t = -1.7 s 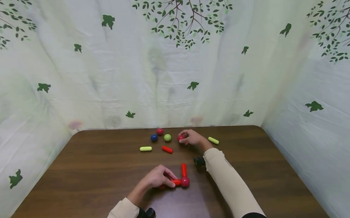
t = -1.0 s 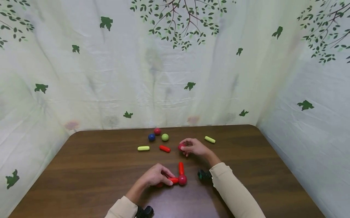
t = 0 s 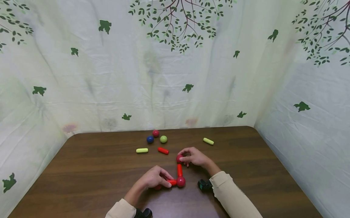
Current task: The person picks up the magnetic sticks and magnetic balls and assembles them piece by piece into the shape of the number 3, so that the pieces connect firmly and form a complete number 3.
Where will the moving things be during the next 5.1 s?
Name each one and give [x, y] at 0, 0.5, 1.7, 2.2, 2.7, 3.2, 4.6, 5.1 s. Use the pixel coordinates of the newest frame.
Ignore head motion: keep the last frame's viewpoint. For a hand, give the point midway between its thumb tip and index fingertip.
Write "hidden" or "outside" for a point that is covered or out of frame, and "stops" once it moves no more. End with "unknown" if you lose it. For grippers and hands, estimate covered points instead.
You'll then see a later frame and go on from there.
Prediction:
yellow magnetic stick: [208, 141] [208, 141] [208, 141] [208, 141] [208, 141] [208, 141] [206, 142] [201, 142]
right hand: [173, 158] [173, 160] [172, 159] [172, 160] [175, 156] [198, 138] [199, 138] [194, 139]

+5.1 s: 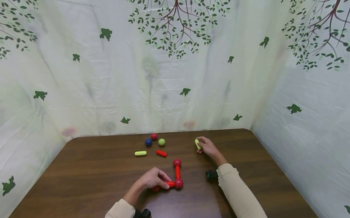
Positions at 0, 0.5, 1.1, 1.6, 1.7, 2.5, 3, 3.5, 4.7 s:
yellow magnetic stick: [198, 144] [187, 149] [176, 153] stops
green magnetic ball: [161, 142] [161, 142] [161, 142] [161, 142] [161, 142] [161, 142] [161, 142] [161, 142] [173, 142]
right hand: [192, 141] [181, 146] [171, 150] [170, 152] [170, 152] [169, 150] [165, 141] [156, 142] [166, 142]

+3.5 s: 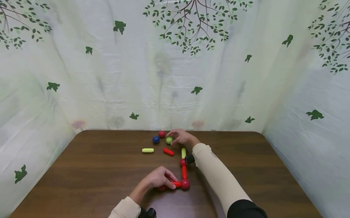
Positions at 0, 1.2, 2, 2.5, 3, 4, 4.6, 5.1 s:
green magnetic ball: [169, 140] [181, 141] [183, 144] stops
right hand: [164, 140] [175, 140] [178, 143] [177, 144] [176, 144] [176, 144] [177, 144] [180, 149]

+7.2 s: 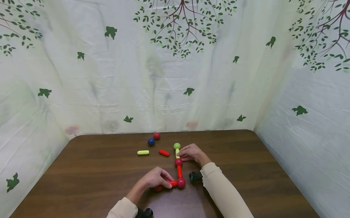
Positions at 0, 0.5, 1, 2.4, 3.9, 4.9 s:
red magnetic stick: [164, 153] [164, 153] [164, 153] [167, 146] stops
left hand: [167, 184] [163, 171] [157, 150] [161, 147] [154, 143] [150, 142]

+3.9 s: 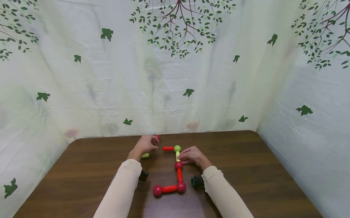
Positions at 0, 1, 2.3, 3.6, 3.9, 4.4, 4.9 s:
blue magnetic ball: hidden [151, 144] [152, 143] [159, 149] stops

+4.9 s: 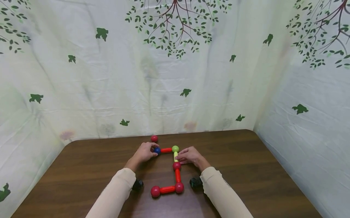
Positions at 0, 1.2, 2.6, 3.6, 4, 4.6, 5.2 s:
yellow magnetic stick: hidden [140, 157] [152, 165] [165, 166] stops
left hand: [153, 151] [136, 158] [147, 167] [159, 169] [161, 169] [162, 168] [158, 164]

